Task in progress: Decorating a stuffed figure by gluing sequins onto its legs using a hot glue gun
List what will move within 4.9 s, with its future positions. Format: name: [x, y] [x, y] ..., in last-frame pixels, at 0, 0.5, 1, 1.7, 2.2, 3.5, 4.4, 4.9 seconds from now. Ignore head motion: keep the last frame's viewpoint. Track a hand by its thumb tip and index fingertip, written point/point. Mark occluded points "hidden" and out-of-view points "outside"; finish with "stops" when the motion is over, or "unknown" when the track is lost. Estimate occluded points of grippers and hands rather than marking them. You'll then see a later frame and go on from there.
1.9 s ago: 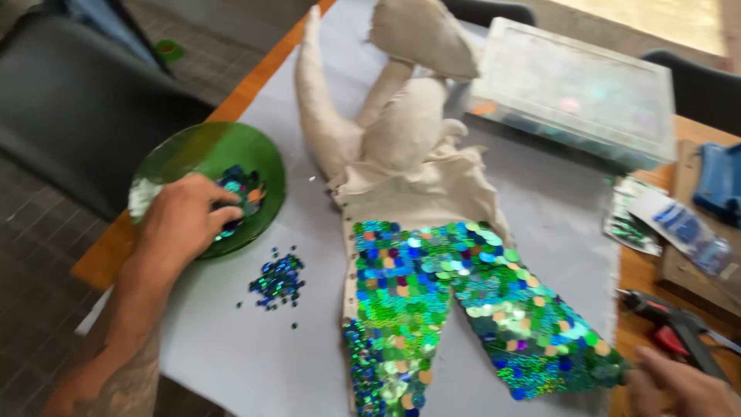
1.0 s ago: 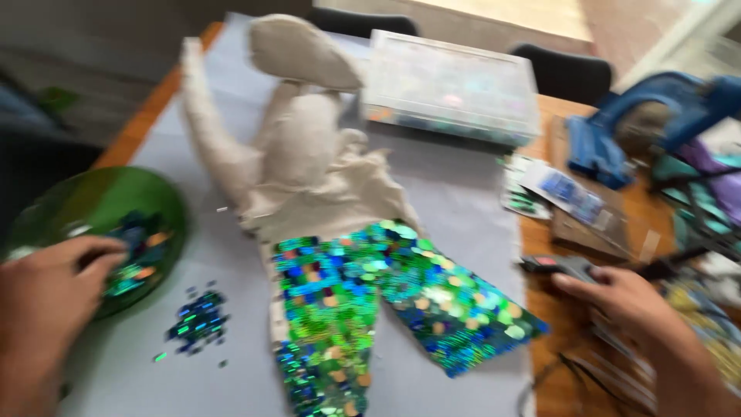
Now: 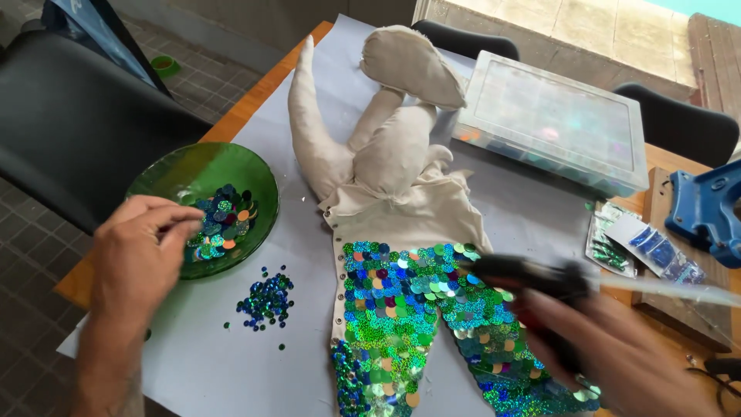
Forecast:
black hot glue gun: [546, 290] [444, 242] [443, 240] [432, 236] [430, 239] [491, 229] stops
left hand: [196, 226]/[200, 217] [383, 251]/[391, 248] [375, 245]/[383, 242] [378, 245]/[381, 242] [379, 244]/[381, 245] [374, 267]/[386, 253] [377, 259]/[380, 260] [367, 270]/[389, 252]
right hand: [526, 297]/[529, 332] [433, 237]/[438, 277] [435, 232]/[442, 276] [422, 237]/[432, 275] [418, 241]/[434, 281] [492, 232]/[468, 261] stops

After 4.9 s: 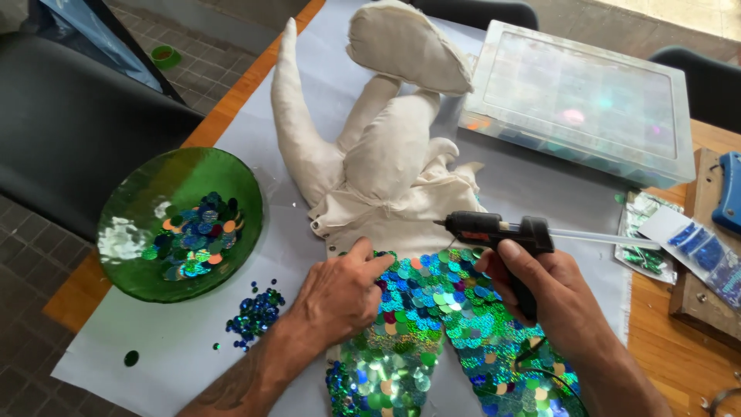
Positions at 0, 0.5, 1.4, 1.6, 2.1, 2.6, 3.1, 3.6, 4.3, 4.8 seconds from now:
black hot glue gun: [507, 235] [509, 233] [440, 248] [441, 248] [444, 247] [460, 246] [469, 246] [471, 248] [480, 242] [489, 239]
round green sequin: hidden hidden hidden [370, 258] [391, 255] [394, 253] [403, 254] [405, 256] hidden hidden
left hand: [365, 281]/[390, 259] [200, 225]/[201, 218] [291, 253]/[289, 237] [373, 266]/[371, 263] [382, 255]/[388, 251] [387, 257]/[395, 252] [392, 252]/[404, 243] [396, 252]/[402, 250] [378, 267]/[391, 274] [369, 278]/[368, 267]
right hand: [508, 243]/[478, 272] [510, 242]/[483, 269] [433, 251]/[444, 298] [428, 249]/[445, 291] [430, 246]/[449, 293] [451, 251]/[454, 296] [460, 249]/[465, 293] [459, 249]/[470, 296] [476, 246]/[464, 290] [487, 245]/[472, 281]

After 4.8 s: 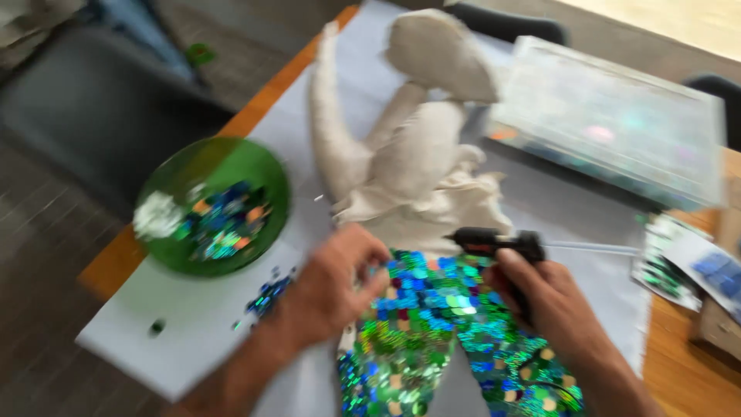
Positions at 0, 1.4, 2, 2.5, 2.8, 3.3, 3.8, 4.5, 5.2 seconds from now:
black hot glue gun: [507, 247] [494, 251] [491, 251] [477, 249] [477, 248] [474, 249] [475, 249] [477, 249] [491, 248]
round teal sequin: hidden [256, 198] [439, 260] [416, 257] hidden hidden hidden hidden hidden
left hand: [386, 273]/[386, 262] [247, 196]/[250, 193] [434, 259]/[437, 255] [402, 247]/[415, 244] [411, 265]/[416, 252] [409, 258]/[408, 256] [400, 255]/[405, 248] [408, 249]/[417, 252] [428, 248]/[432, 258]
right hand: [504, 252]/[487, 286] [492, 251]/[480, 294] [477, 253]/[485, 297] [461, 254]/[479, 302] [459, 254]/[481, 304] [464, 255]/[479, 298] [464, 255]/[479, 299] [464, 254]/[475, 297] [475, 253]/[484, 294]

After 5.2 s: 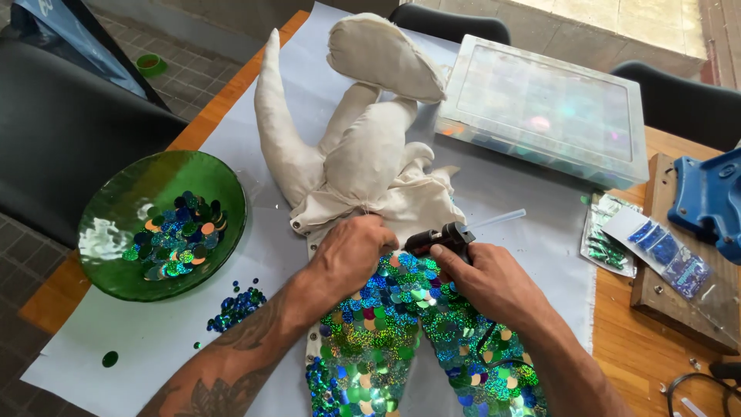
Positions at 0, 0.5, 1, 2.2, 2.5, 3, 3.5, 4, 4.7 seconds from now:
black hot glue gun: [445, 240] [449, 239] [449, 239] [479, 221] stops
left hand: [389, 246]/[393, 256] [374, 256]/[379, 263] [366, 248]/[385, 249] [367, 255]/[390, 246] [380, 286]/[390, 264] [374, 286]/[390, 259] [378, 294]/[387, 261] [255, 242]/[256, 246] [184, 227]/[189, 206]
right hand: [429, 246]/[443, 285] [434, 249]/[450, 288] [430, 249]/[446, 287] [479, 230]/[455, 256] [477, 232]/[453, 257] [475, 234]/[454, 260] [481, 233]/[458, 259] [486, 234]/[460, 255] [482, 236]/[459, 262]

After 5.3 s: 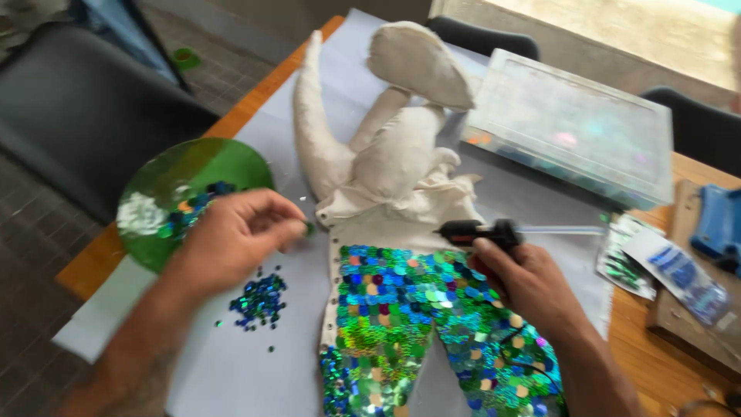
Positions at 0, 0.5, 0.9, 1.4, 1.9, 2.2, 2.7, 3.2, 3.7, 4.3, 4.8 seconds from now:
black hot glue gun: [484, 237] [470, 244] [461, 244] [457, 245] [472, 240] [475, 237] [516, 224] [514, 228] [535, 228] [514, 233] [473, 241]
round green sequin: [308, 229] [417, 250] [410, 248] [412, 247] [420, 252] hidden hidden hidden hidden hidden hidden
left hand: [302, 228]/[303, 216] [412, 255]/[416, 253] [402, 244]/[402, 244] [406, 244]/[405, 244] [414, 249]/[414, 248] [413, 251]/[412, 250] [399, 246]/[416, 246] [392, 271]/[421, 258] [309, 226]/[311, 225] [216, 207]/[218, 201] [378, 229]/[396, 227]
right hand: [476, 237]/[489, 281] [457, 251]/[471, 289] [448, 255]/[461, 291] [447, 250]/[470, 290] [453, 247]/[479, 289] [456, 243]/[474, 287] [508, 230]/[509, 275] [506, 234]/[509, 279] [527, 234]/[519, 275] [508, 236]/[503, 282] [454, 255]/[479, 293]

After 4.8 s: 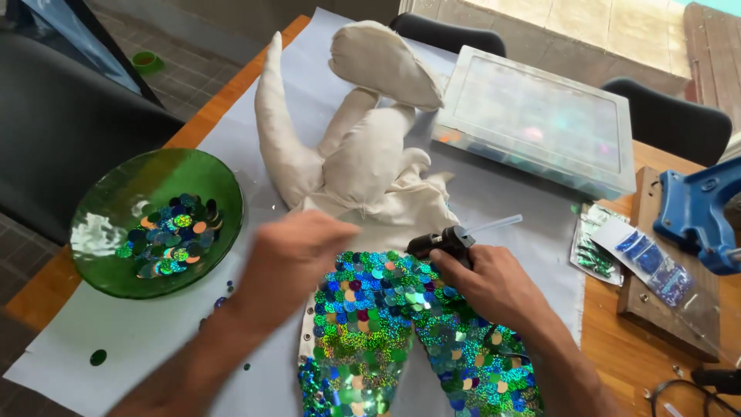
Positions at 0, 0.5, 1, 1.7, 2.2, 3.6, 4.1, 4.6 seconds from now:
black hot glue gun: [445, 242] [439, 245] [449, 241] [464, 234] [465, 235] hidden hidden hidden
left hand: [345, 237]/[364, 233] [391, 246]/[394, 245] [395, 253]/[396, 253] [379, 260]/[397, 268] [374, 272]/[399, 263] [473, 386]/[493, 318] outside/[509, 370] outside/[521, 374]
right hand: [426, 257]/[453, 293] [427, 250]/[457, 289] [430, 250]/[460, 291] [450, 244]/[466, 283] [452, 244]/[464, 280] unknown

